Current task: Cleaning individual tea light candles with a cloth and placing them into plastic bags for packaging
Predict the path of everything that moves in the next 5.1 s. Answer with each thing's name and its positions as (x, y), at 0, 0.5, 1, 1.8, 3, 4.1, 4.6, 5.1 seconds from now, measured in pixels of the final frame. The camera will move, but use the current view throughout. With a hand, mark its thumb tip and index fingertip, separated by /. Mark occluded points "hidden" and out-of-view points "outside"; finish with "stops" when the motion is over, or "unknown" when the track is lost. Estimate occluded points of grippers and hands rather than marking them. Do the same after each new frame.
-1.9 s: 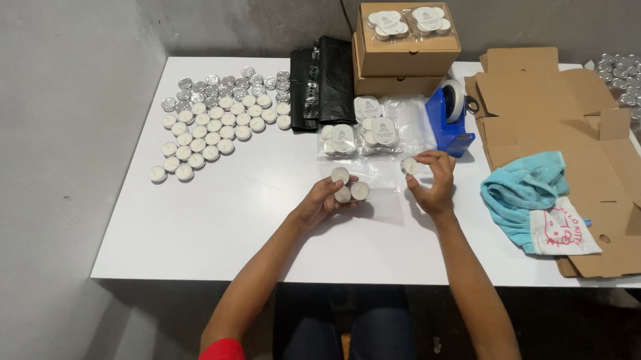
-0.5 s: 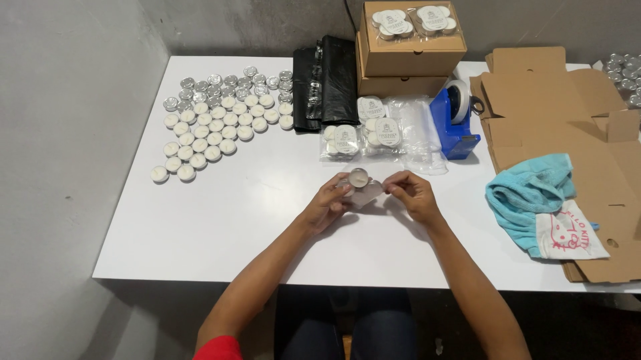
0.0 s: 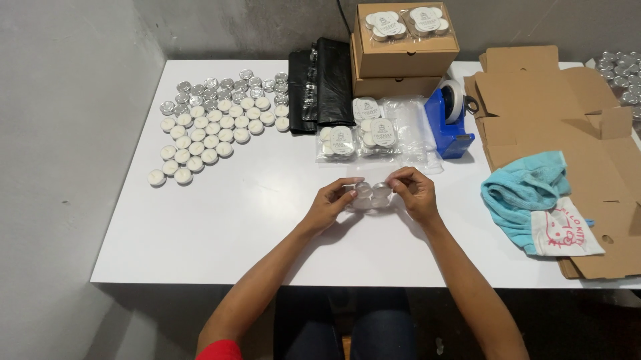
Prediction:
clear plastic bag: (372, 195) (368, 192) (368, 191) (367, 193) (354, 184) (354, 186) stops
bunch of three tea lights: (369, 197) (365, 195) (365, 196) (363, 198) (352, 191) stops
white tea light candle: (381, 191) (377, 188) (377, 190) (376, 193) (365, 184) stops
white printed label card: (366, 109) (366, 109) (366, 109) (366, 109) (364, 107) (354, 140) (356, 152) (360, 148)
left hand: (360, 192)/(365, 178) (355, 189)/(368, 183) (353, 187)/(366, 178) (352, 186)/(367, 178) (340, 173)/(356, 167) (337, 178)/(356, 166) (340, 182)/(355, 174) (340, 185)/(352, 173)
right hand: (390, 180)/(391, 180) (389, 181)/(390, 180) (382, 188)/(383, 178) (389, 182)/(385, 178) (376, 109)/(373, 104) (368, 136)/(356, 122) (368, 144)/(359, 138) (376, 137)/(368, 130)

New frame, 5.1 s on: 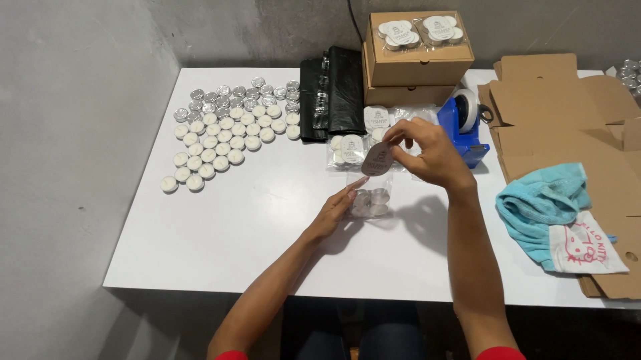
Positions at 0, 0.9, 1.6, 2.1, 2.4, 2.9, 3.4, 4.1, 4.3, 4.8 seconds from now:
bunch of three tea lights: (367, 204) (367, 206) (365, 203) (368, 200) (369, 194) (368, 189) (369, 193) stops
white printed label card: (378, 159) (371, 195) (367, 202) (373, 200) (374, 194) hidden hidden hidden hidden hidden
left hand: (353, 194)/(365, 181) (356, 191)/(370, 179) (351, 186)/(368, 175) (362, 186)/(363, 189) (354, 183)/(354, 181) (352, 186)/(350, 188) (352, 187)/(350, 194) (360, 194)/(364, 184) stops
right hand: (392, 147)/(384, 140) (377, 190)/(375, 189) (384, 150)/(394, 151) (386, 182)/(386, 183) (391, 181)/(390, 177) (394, 185)/(395, 185) (396, 183)/(399, 180) (382, 195)/(386, 188) (382, 196)/(385, 187) (473, 143)/(477, 148)

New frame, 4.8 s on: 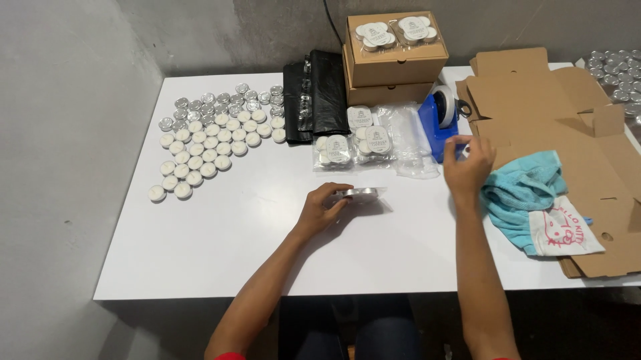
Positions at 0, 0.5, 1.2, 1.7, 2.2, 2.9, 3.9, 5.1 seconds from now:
clear plastic bag: (361, 193) (358, 194) (358, 194) (358, 193) (365, 203) (367, 208) (368, 208) (340, 186)
bunch of three tea lights: (356, 193) (353, 194) (353, 194) (353, 193) (360, 204) hidden hidden (338, 189)
strip of clear tape: hidden (452, 133) (454, 140) (456, 150) (435, 164) (372, 193) (373, 203) hidden
left hand: (348, 200)/(350, 187) (348, 202)/(348, 190) (347, 201)/(347, 189) (347, 202)/(347, 190) (350, 207)/(355, 198) (363, 214)/(367, 207) (362, 214)/(365, 208) (336, 184)/(333, 173)
right hand: (450, 138)/(454, 143) (459, 135)/(459, 134) (463, 143)/(462, 147) (459, 149)/(459, 152) (430, 159)/(431, 168) (379, 196)/(366, 197) (383, 203)/(366, 199) (375, 185)/(375, 174)

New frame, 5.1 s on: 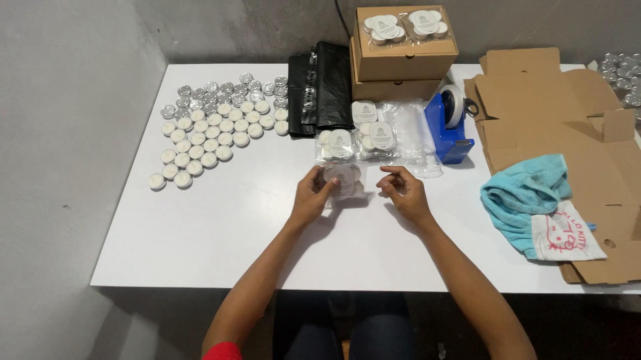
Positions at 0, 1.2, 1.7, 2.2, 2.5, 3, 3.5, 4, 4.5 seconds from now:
clear plastic bag: (344, 182) (335, 139) (335, 137) (336, 135) (336, 136) stops
bunch of three tea lights: (342, 185) (333, 141) (333, 138) (334, 136) (333, 138) (333, 143) stops
white printed label card: (340, 180) (334, 136) stops
turquoise Hello Kitty towel: (532, 205) (532, 205) (532, 205) (532, 205) (532, 205) (526, 200) (534, 222) (459, 233) (432, 221)
white tea light candle: (182, 180) (182, 180) (182, 180) (182, 180) (182, 180) (182, 180) (182, 180) (182, 180) (263, 181)
left hand: (339, 179)/(337, 168) (342, 164)/(349, 151) (344, 166)/(348, 148) (335, 157)/(344, 146) (340, 166)/(343, 148) (344, 193)/(344, 181) (258, 196)/(251, 187) (198, 186)/(176, 187) (269, 190)/(255, 174)
right hand: (379, 182)/(379, 171) (374, 187)/(374, 177) (375, 187)/(374, 178) (374, 190)/(373, 180) (379, 187)/(378, 181) (546, 195)/(569, 197) (590, 203)/(574, 186) (414, 214)/(419, 216) (370, 198)/(375, 198)

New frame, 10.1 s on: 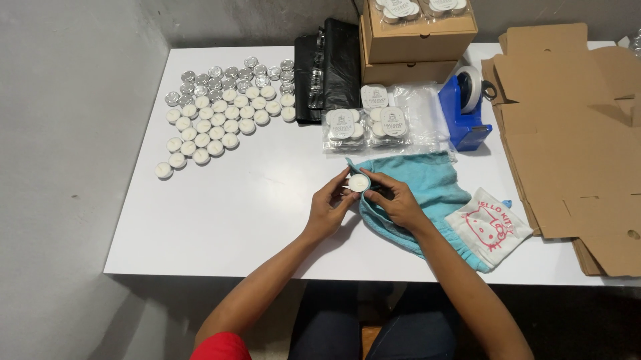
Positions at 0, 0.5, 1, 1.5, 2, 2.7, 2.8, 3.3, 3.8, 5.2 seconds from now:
right hand: (364, 192)/(361, 171) (368, 190)/(366, 172) (365, 190)/(363, 168) (363, 195)/(362, 174) (365, 193)/(363, 173) (367, 189)/(366, 180) (365, 192)/(364, 178) (369, 191)/(367, 180) (366, 191)/(366, 172) (370, 192)/(368, 181)

